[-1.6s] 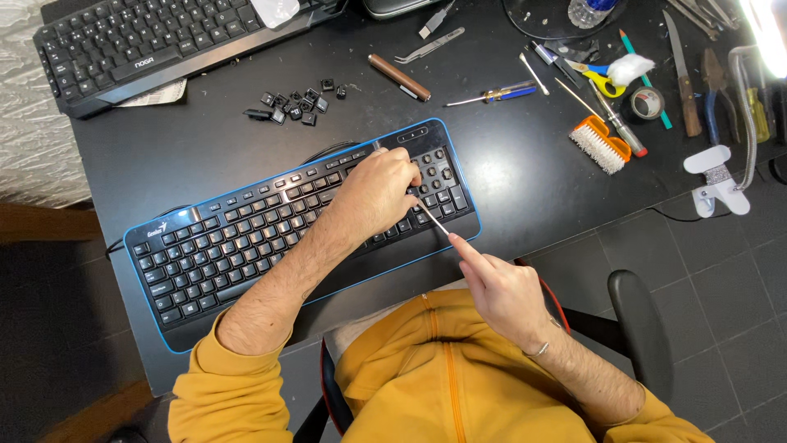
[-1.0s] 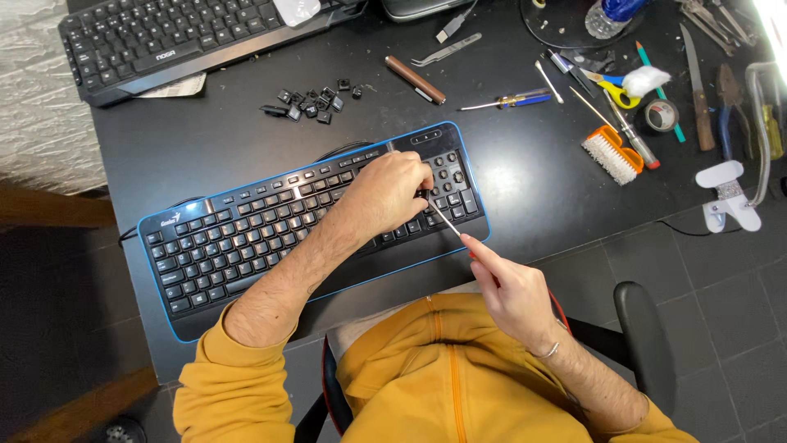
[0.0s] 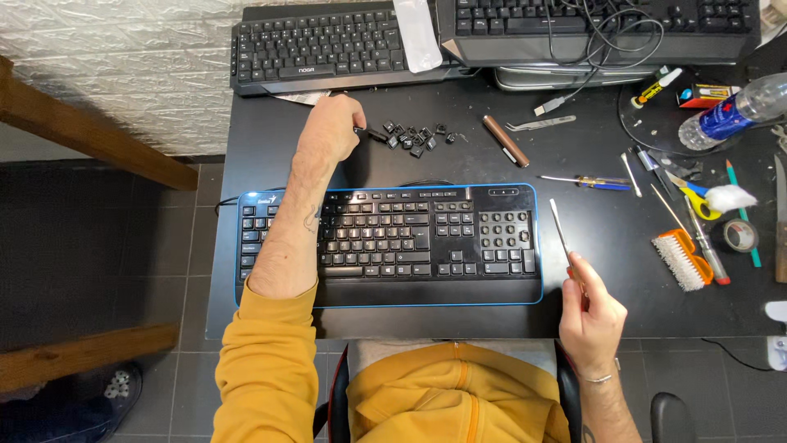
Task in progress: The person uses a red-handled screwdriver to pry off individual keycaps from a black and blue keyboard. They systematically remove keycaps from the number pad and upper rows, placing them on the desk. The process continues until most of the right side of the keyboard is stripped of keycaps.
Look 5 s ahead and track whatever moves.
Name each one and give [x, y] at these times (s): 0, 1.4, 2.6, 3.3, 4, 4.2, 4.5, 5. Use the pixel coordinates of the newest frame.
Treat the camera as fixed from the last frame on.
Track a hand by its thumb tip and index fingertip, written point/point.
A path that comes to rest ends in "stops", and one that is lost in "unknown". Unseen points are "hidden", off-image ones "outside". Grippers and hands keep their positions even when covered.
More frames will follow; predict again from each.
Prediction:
red-handled screwdriver: [569, 258] [569, 261] [593, 278] [591, 311] [572, 301] [563, 307] [538, 315] [536, 318]
left hand: [336, 135]/[364, 131] [344, 136]/[361, 126] [371, 127]/[375, 108] [515, 266]/[514, 243] [515, 265]/[520, 246] stops
right hand: [573, 281]/[575, 258] [569, 279]/[571, 255] [593, 297]/[607, 279] [598, 326]/[600, 314] [579, 308]/[583, 300] [568, 323]/[565, 308] [541, 341]/[539, 311] [541, 344]/[541, 313]

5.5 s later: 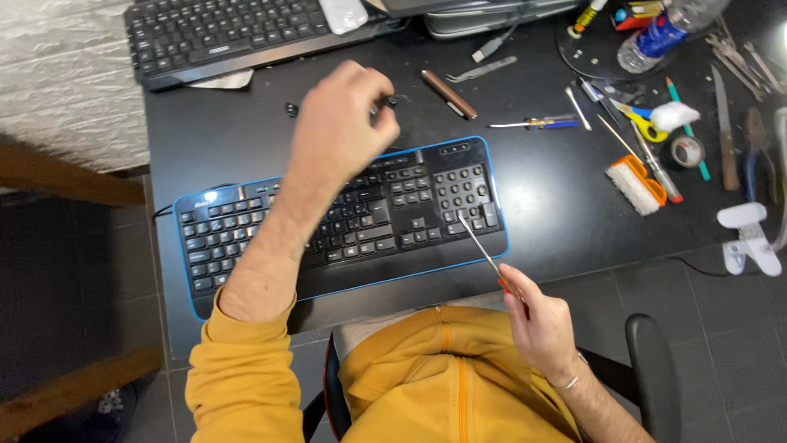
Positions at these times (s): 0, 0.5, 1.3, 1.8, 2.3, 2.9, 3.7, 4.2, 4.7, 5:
red-handled screwdriver: [498, 272] [509, 267] [543, 253] [525, 262] [518, 258] [500, 261] [506, 261] [514, 265] [521, 269] [517, 261]
black square keycap: [382, 105] [346, 111] [299, 119] stops
black square keycap: hidden hidden hidden hidden hidden [470, 212] hidden hidden [320, 120] [320, 120]
left hand: [382, 112]/[385, 100] [292, 127]/[296, 119] [439, 229]/[463, 228] [446, 238]/[455, 235] [460, 222]/[465, 208] [463, 220]/[472, 205] [369, 136]/[382, 125] [300, 119]/[321, 107] [453, 225]/[464, 215] [452, 226]/[456, 208]
right hand: [510, 296]/[504, 268] [523, 289]/[515, 261] [558, 275]/[549, 250] [540, 277]/[530, 259] [531, 276]/[525, 254] [511, 288]/[501, 262] [521, 289]/[510, 261] [518, 284]/[520, 262] [524, 287]/[527, 272] [526, 276]/[527, 259]

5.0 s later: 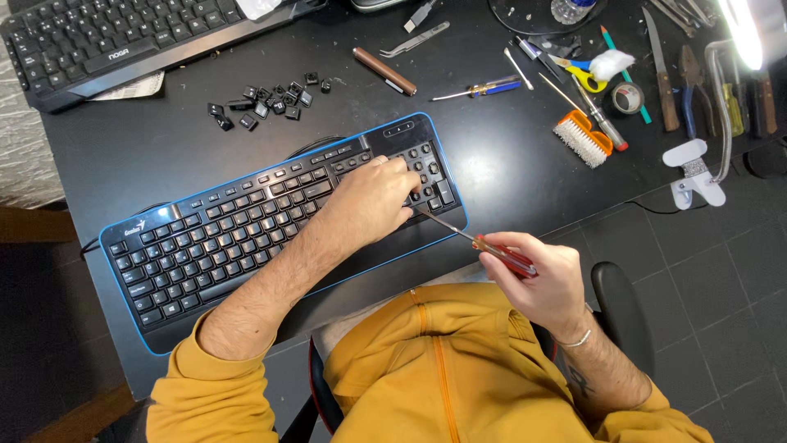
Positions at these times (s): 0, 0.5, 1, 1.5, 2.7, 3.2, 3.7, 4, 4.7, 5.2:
red-handled screwdriver: [475, 240] [467, 226] [468, 230] [454, 242] [466, 238] [507, 210] [511, 215] [523, 232] [511, 230] [499, 211]
black square keycap: hidden hidden hidden hidden [406, 192] [354, 166] [302, 139] [270, 122] stops
left hand: [408, 212]/[409, 193] [411, 211]/[404, 192] [409, 212]/[401, 192] [408, 210]/[403, 194] [402, 199]/[397, 198] [255, 120]/[267, 115] [343, 140]/[348, 137] [438, 211]/[435, 194] [443, 203]/[445, 189] [443, 201]/[444, 187]
right hand: [485, 253]/[483, 236] [478, 234]/[480, 222] [476, 241]/[477, 225] [467, 262]/[455, 239] [476, 255]/[464, 233] [514, 223]/[512, 209] [520, 232]/[526, 219] [529, 246]/[536, 232] [519, 232]/[524, 224] [513, 207]/[519, 203]

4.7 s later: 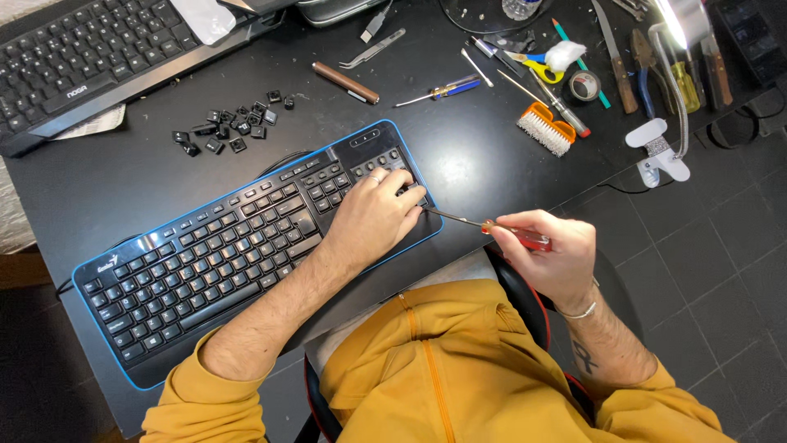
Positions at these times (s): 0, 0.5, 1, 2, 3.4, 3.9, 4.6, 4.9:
red-handled screwdriver: [484, 226] [470, 209] [464, 200] [475, 194] [469, 237] [464, 239] [464, 224] [467, 221]
left hand: [418, 206]/[419, 193] [418, 204]/[418, 191] [418, 204]/[418, 190] [417, 203]/[418, 188] [414, 206]/[416, 170] stops
right hand: [493, 228]/[495, 220] [483, 204]/[488, 200] [469, 191]/[477, 190] [484, 187]/[491, 189] [485, 255]/[466, 236] [477, 258]/[464, 237] [475, 242]/[463, 225] [478, 239]/[469, 218]

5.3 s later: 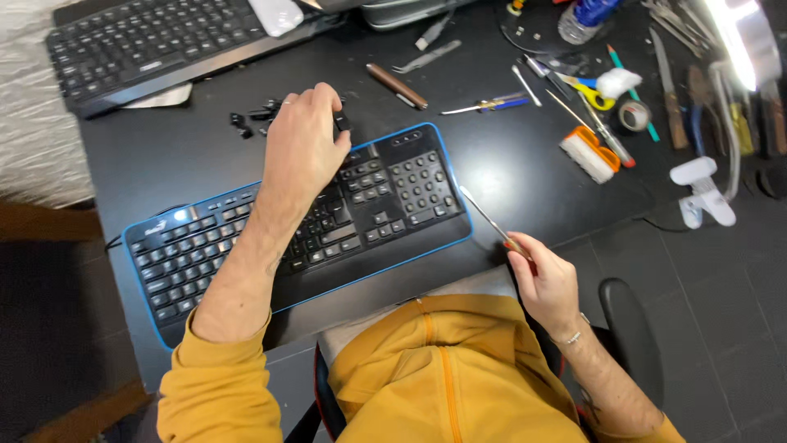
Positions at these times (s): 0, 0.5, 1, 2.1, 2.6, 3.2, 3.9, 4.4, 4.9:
red-handled screwdriver: [507, 239] [508, 234] [501, 232] [520, 217] [507, 200] [507, 209] [506, 211] [509, 202] [513, 202]
long black keycap: [341, 122] [333, 115] [326, 109] stops
black square keycap: hidden hidden hidden [438, 215] [438, 215] [438, 214] [437, 208] [304, 104] [299, 107]
left hand: [339, 140]/[332, 113] [316, 118]/[340, 104] [421, 244]/[423, 165] [439, 233]/[446, 209] [440, 224]/[443, 210] [441, 226]/[439, 210] [443, 214]/[445, 199] [315, 108]/[307, 68] [296, 115]/[297, 81]
right hand: [514, 251]/[509, 234] [516, 248]/[514, 234] [508, 244]/[507, 235] [526, 222]/[524, 212] [509, 205]/[508, 190] [504, 209]/[505, 200] [504, 214]/[507, 204] [514, 202]/[515, 202] [515, 203]/[515, 202]

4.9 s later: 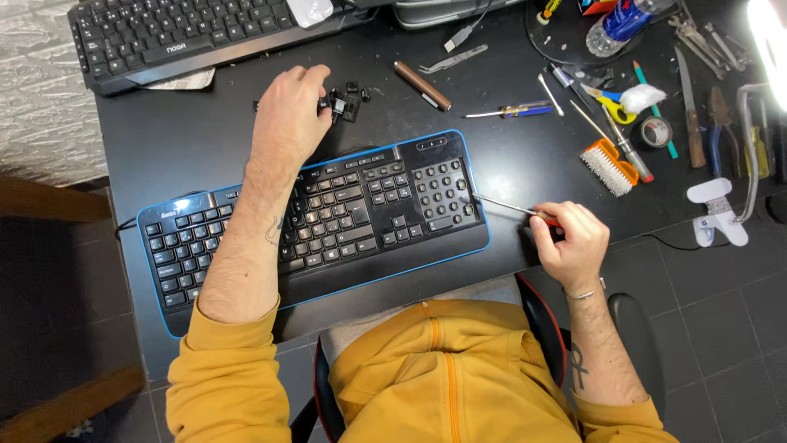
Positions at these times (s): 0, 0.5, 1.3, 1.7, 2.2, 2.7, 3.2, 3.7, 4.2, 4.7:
red-handled screwdriver: [534, 213] [535, 213] [527, 238] [527, 232] [518, 217] [505, 212] stops
left hand: [320, 111]/[324, 77] [311, 112]/[327, 77] [444, 230]/[454, 214] [447, 233]/[450, 216] stops
right hand: [537, 214]/[536, 213] [536, 214]/[537, 213] [529, 240]/[533, 230] [529, 234]/[533, 225] [518, 218]/[522, 212] [503, 212]/[503, 207] stops

